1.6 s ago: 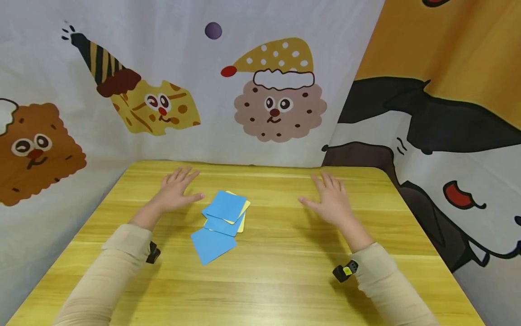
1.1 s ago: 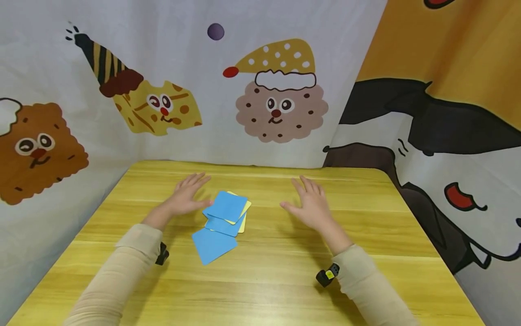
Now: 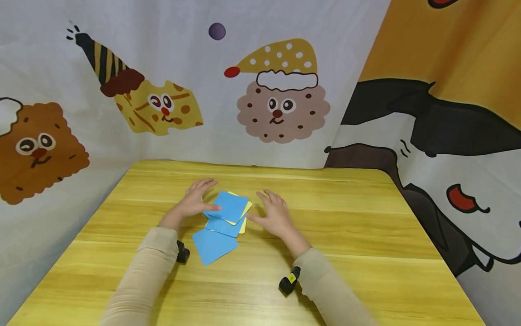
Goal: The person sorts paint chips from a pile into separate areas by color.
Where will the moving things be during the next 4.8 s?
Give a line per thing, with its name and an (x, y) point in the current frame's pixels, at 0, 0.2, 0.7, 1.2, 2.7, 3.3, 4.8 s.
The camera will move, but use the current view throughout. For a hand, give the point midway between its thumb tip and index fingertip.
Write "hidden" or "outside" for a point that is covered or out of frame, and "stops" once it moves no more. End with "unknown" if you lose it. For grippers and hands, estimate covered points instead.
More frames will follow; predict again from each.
blue paint chip: (228, 206) (228, 206) (229, 207) (228, 207) (230, 208) (242, 206) (283, 204)
left hand: (220, 195) (221, 197) (225, 202) (225, 205) (226, 206) (237, 206) (277, 205)
right hand: (253, 204) (248, 205) (240, 208) (238, 210) (242, 209) (254, 208) (295, 207)

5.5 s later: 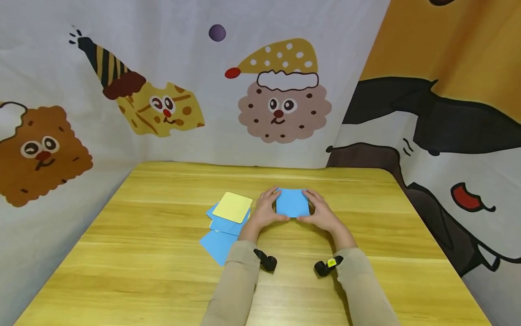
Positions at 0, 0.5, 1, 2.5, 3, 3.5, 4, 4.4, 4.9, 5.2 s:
left hand: (287, 204) (287, 205) (287, 206) (265, 197) (249, 198) (231, 201) (225, 203) (226, 205) stops
right hand: (301, 204) (301, 205) (301, 206) (281, 207) (264, 209) unknown

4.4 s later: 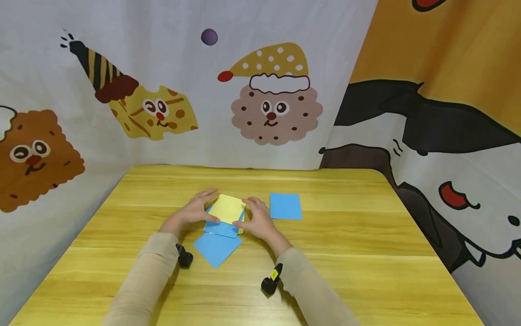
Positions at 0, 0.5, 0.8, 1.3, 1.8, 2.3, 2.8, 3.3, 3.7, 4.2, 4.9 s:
yellow paint chip: (227, 209) (227, 209) (227, 210) (227, 210) (229, 211) (235, 213) (247, 216) (259, 223) (271, 230) (282, 236) (288, 242)
left hand: (220, 207) (223, 208) (223, 209) (224, 209) (226, 210) (229, 212) (240, 216) (252, 223) (264, 229) (273, 237) (279, 242)
right hand: (238, 211) (236, 212) (236, 213) (236, 213) (239, 215) (246, 216) (259, 221) (273, 227) (284, 233) (295, 239) (302, 245)

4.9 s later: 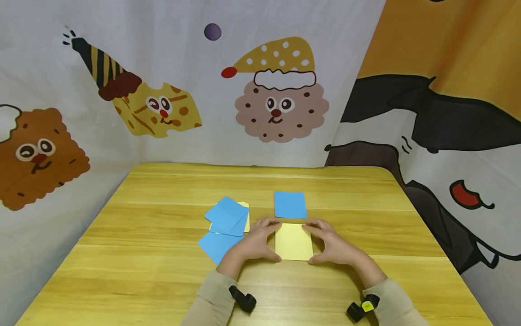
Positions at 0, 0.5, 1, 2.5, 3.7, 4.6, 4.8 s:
left hand: (284, 242) (284, 243) (284, 242) (224, 209) (220, 210) (223, 214) (223, 215)
right hand: (307, 244) (306, 245) (306, 244) (262, 228) (234, 219) stops

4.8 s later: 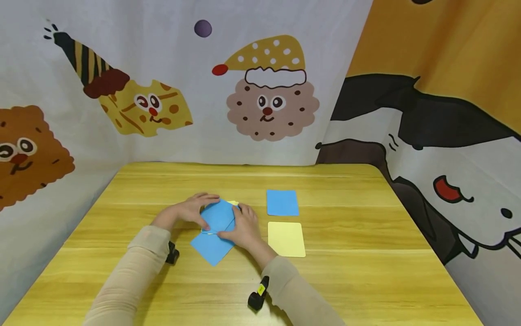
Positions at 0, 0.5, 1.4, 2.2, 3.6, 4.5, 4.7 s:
blue paint chip: (218, 216) (219, 216) (229, 219) (250, 214) (283, 201) stops
left hand: (215, 214) (216, 215) (226, 219) (247, 214) (280, 202) stops
right hand: (226, 219) (229, 219) (240, 222) (262, 217) (294, 204) stops

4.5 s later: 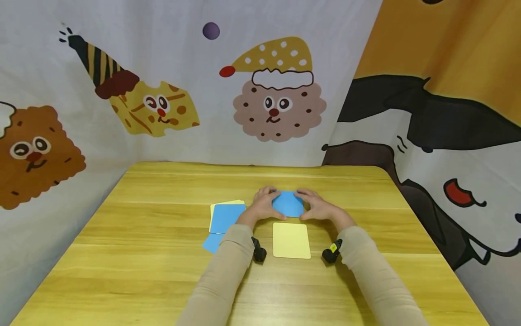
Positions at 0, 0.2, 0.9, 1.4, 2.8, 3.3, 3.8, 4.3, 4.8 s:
left hand: (286, 204) (286, 204) (283, 203) (280, 205) (230, 216) (225, 219) unknown
right hand: (298, 205) (297, 205) (294, 206) (288, 209) (244, 221) (237, 221) (238, 220) (239, 219) (245, 216)

